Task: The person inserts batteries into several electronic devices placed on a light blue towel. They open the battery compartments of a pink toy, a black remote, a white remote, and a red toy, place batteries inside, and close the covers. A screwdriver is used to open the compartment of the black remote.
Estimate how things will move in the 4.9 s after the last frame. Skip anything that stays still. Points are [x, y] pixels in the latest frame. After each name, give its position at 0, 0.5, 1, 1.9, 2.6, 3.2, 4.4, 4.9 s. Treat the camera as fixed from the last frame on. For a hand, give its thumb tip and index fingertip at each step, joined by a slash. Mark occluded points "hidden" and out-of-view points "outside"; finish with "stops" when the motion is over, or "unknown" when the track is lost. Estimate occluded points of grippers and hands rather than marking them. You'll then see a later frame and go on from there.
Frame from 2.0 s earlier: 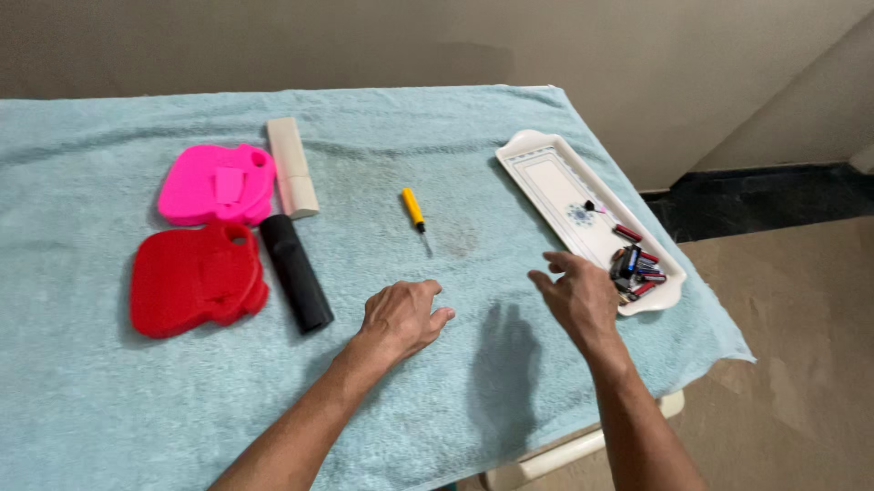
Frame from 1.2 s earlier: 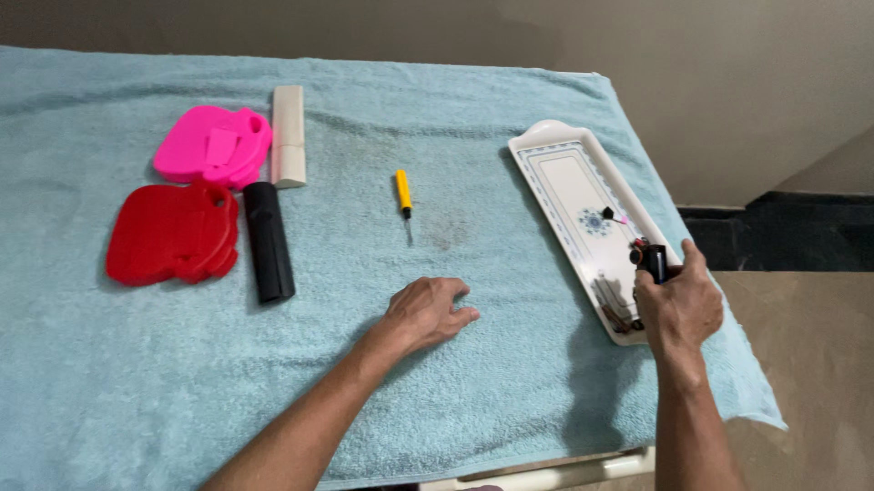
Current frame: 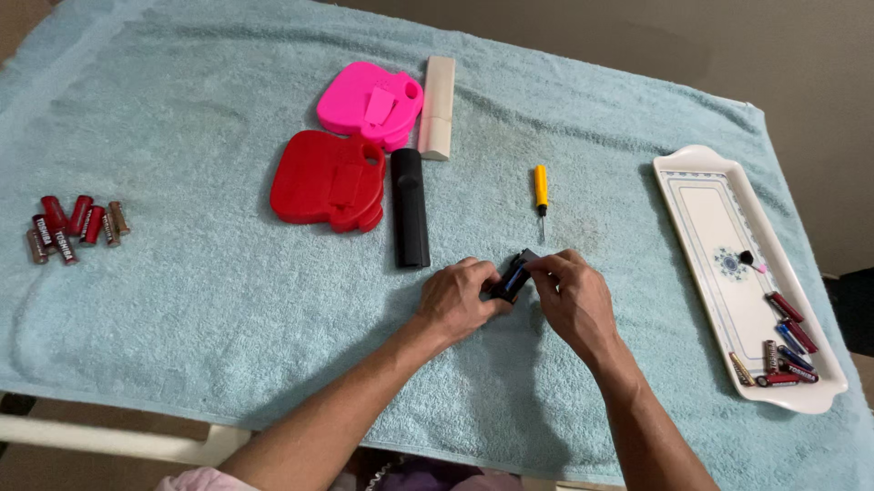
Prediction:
black toy train engine: [513, 277] [509, 278] [511, 276] [429, 242] [329, 199] [447, 199] [454, 214] [454, 214]
blue and silver battery: [515, 280] [511, 279] [516, 276] [570, 277] [336, 296] stops
white patterned tray: [737, 270] [737, 270] [737, 270] [737, 270] [737, 270] [737, 270] [714, 272] [710, 268]
left hand: [507, 308]/[493, 286] [508, 307]/[493, 287] [509, 307]/[494, 287] [406, 255]/[418, 262] [328, 225]/[332, 225] [445, 243]/[427, 220] [678, 304]/[660, 283] [577, 255]/[561, 238]
right hand: [536, 271]/[531, 265] [526, 256]/[530, 267] [526, 263]/[535, 257] [555, 282]/[569, 263] [358, 262]/[371, 228] [440, 198]/[456, 196] [805, 377]/[794, 351] [648, 274]/[656, 247]

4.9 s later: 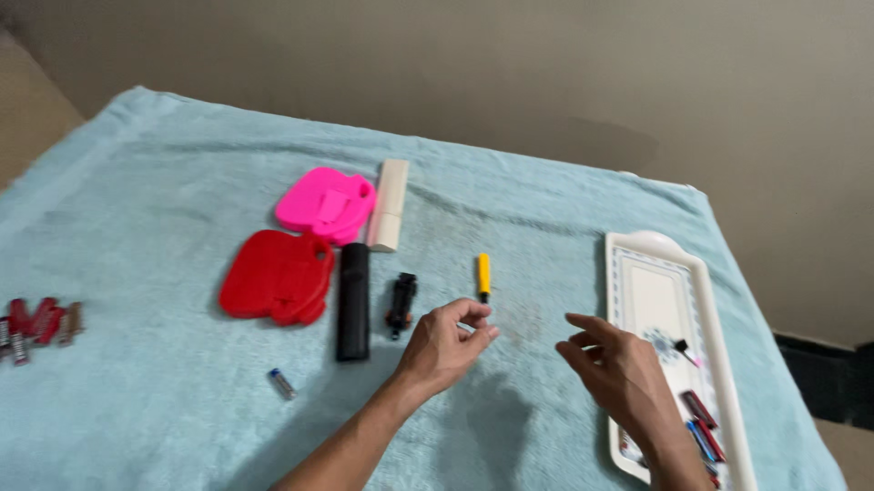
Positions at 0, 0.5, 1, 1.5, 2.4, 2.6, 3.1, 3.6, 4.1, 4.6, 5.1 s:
pink toy piano: [326, 205] [326, 205] [323, 195] [356, 233] [375, 351] [391, 358] [418, 337] [452, 300] [450, 302] stops
pink battery cover: [333, 207] [333, 207] [327, 192] [357, 224] [491, 383] stops
red Toshiba battery: [699, 408] [699, 408] [699, 408] [699, 408] [678, 383] [673, 373] [542, 354] [462, 323] [463, 321] [465, 327] [469, 325]
left hand: [494, 330]/[485, 313] [282, 198]/[266, 190] [311, 187]/[306, 185] [331, 239]/[326, 223] [350, 368]/[337, 337] [363, 371]/[353, 340] [395, 352]/[392, 328] [429, 315]/[429, 287] [428, 316]/[428, 290] [432, 322]/[430, 294] [427, 323]/[425, 298]
right hand: [560, 347]/[571, 320] [350, 209]/[372, 196] [324, 202]/[363, 189] [374, 249]/[391, 239] [684, 403]/[688, 387] [685, 386]/[675, 365] [552, 353]/[560, 328] [461, 314]/[466, 303] [457, 320]/[467, 308] [466, 320]/[468, 312] [466, 330]/[461, 310]

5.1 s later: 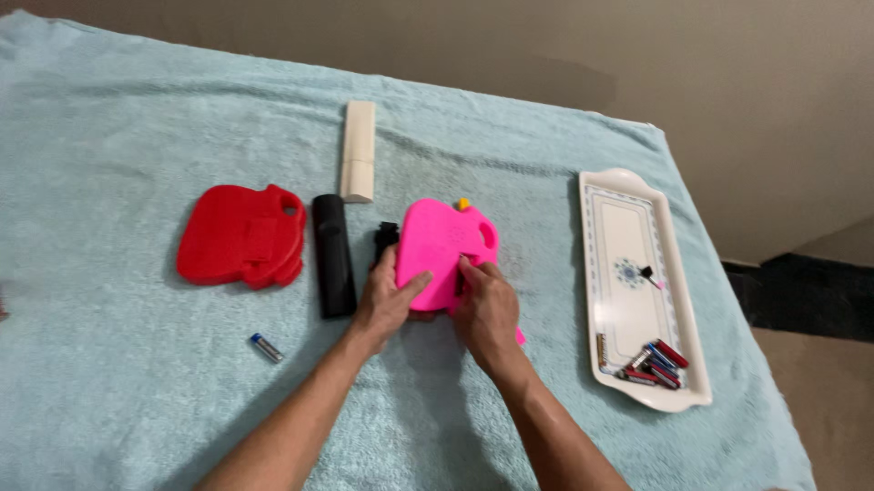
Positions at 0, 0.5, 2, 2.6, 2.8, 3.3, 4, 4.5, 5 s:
pink toy piano: [445, 254] [456, 254] [498, 295] [490, 290] [489, 289] [487, 291] [453, 295] [402, 288] [471, 307]
pink battery cover: [519, 336] [519, 336] [519, 336] [519, 336] [519, 336] [519, 336] [519, 336] [511, 325] [521, 263]
red Toshiba battery: [473, 272] [483, 269] [490, 276] [483, 273] [481, 277] [465, 277] [440, 277] [381, 272] [461, 288]
red Toshiba battery: [671, 353] [671, 353] [533, 295] [501, 255] [492, 255] [475, 274] [433, 274] [376, 266] [455, 284]
left hand: [429, 274]/[422, 249] [437, 268]/[428, 247] [467, 264]/[455, 243] [471, 282]/[463, 244] [471, 282]/[464, 244] [468, 284]/[464, 250] [424, 283]/[416, 246] [384, 276]/[375, 242] [463, 287]/[446, 258]
right hand: [467, 278]/[460, 259] [521, 312]/[521, 288] [537, 299]/[530, 295] [504, 253]/[511, 239] [492, 251]/[499, 239] [469, 267]/[478, 251] [547, 250]/[547, 250] [501, 324]/[509, 303] [533, 250]/[534, 229]

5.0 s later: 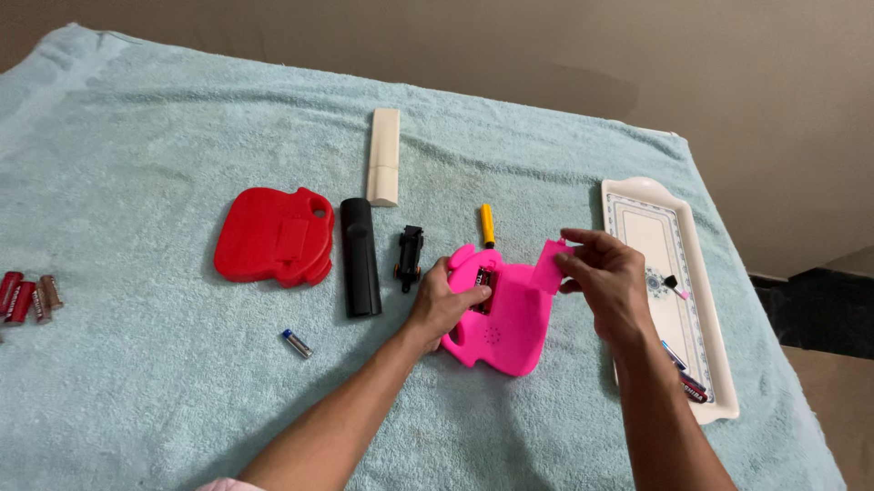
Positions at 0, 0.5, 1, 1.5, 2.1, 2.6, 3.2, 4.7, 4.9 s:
pink battery cover: [552, 266] [500, 270] [497, 277] [495, 275] [495, 275] [497, 279] [509, 261] [493, 283] [494, 284]
left hand: [489, 290]/[473, 262] [474, 245]/[478, 260] [476, 247]/[477, 266] stops
right hand: [561, 256]/[562, 235] [512, 261]/[510, 244] [505, 270]/[509, 254] [502, 274]/[506, 252] [503, 270]/[505, 251] [507, 262]/[514, 254] [521, 262]/[527, 232] [504, 272]/[488, 255] [503, 273]/[489, 257]

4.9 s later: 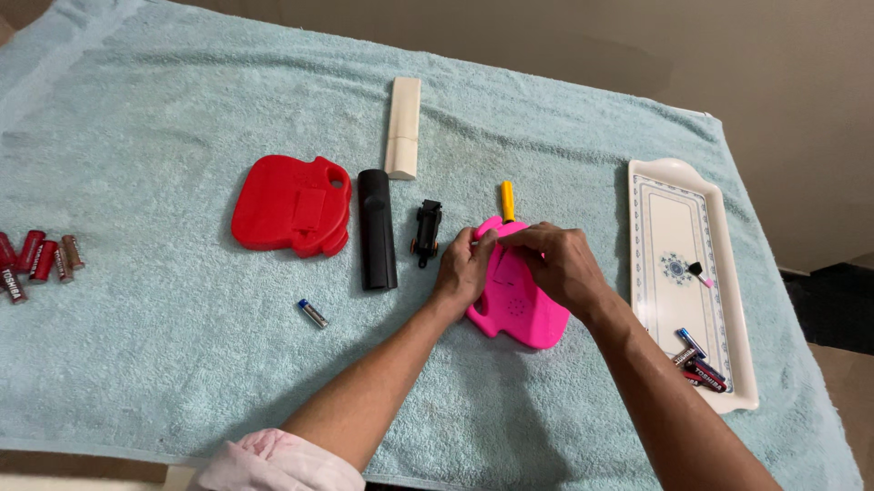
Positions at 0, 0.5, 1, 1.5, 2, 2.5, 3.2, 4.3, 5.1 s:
black toy train engine: [427, 230] [427, 230] [427, 230] [427, 230] [427, 230] [427, 230] [427, 230] [397, 272] [397, 287]
blue and silver battery: [313, 312] [313, 312] [313, 312] [313, 312] [313, 312] [313, 312] [313, 312] [313, 312] [473, 295]
pink toy piano: [518, 285] [516, 288] [518, 282] [520, 294] [586, 195] [575, 161] [572, 154] stops
left hand: [493, 232]/[487, 244] [493, 236]/[488, 245] [510, 254]/[491, 246] [498, 258]/[506, 260] [507, 257]/[495, 250] [523, 288]/[509, 273] [507, 312]/[496, 302] [386, 257]/[395, 239] [392, 272]/[389, 239]
right hand: [520, 254]/[506, 237] [517, 265]/[527, 225] [518, 281]/[517, 244] [557, 348]/[559, 285] [600, 213]/[598, 205] [589, 179]/[589, 181] [512, 242]/[519, 239] [461, 293]/[482, 265] [475, 289]/[476, 272]

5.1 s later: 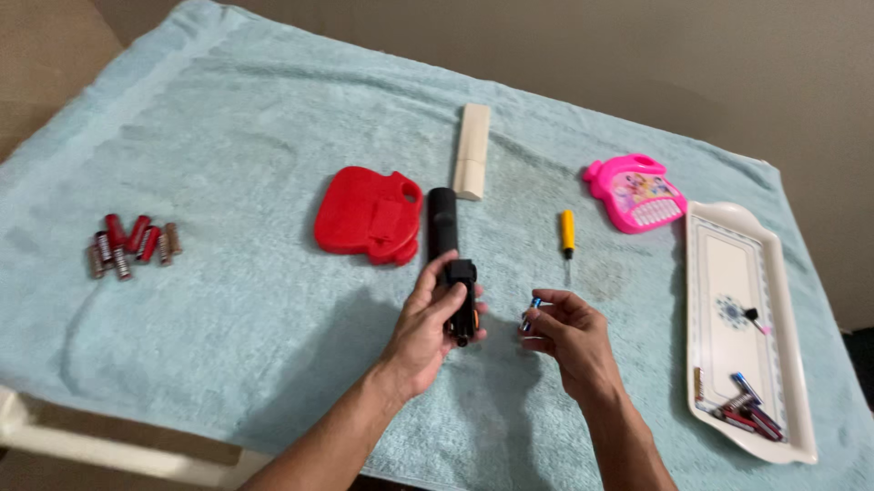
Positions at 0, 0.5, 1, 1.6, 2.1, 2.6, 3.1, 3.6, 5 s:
black toy train engine: [462, 300] [555, 324] [551, 301] [601, 295] [615, 200] [565, 168] stops
blue and silver battery: [531, 315] [569, 329] [585, 313] [601, 296] [618, 203] hidden hidden hidden hidden
black remote control: [442, 232] [442, 232] [442, 232] [442, 232] [442, 232] [442, 232] [442, 232] [442, 232] [582, 311]
left hand: [459, 286]/[455, 254] [551, 302]/[560, 287] [534, 289]/[547, 274] [567, 280]/[550, 262] [539, 281]/[533, 265] [541, 282]/[534, 268] [544, 286]/[538, 271] [540, 288]/[536, 282] [576, 293]/[574, 288]
right hand: [531, 310]/[531, 294] [567, 332]/[577, 321] [540, 336]/[552, 302] [585, 316]/[619, 281] [595, 218]/[632, 196] [546, 184]/[579, 164] [607, 219]/[617, 205] [554, 271]/[556, 264] [582, 371]/[598, 342]

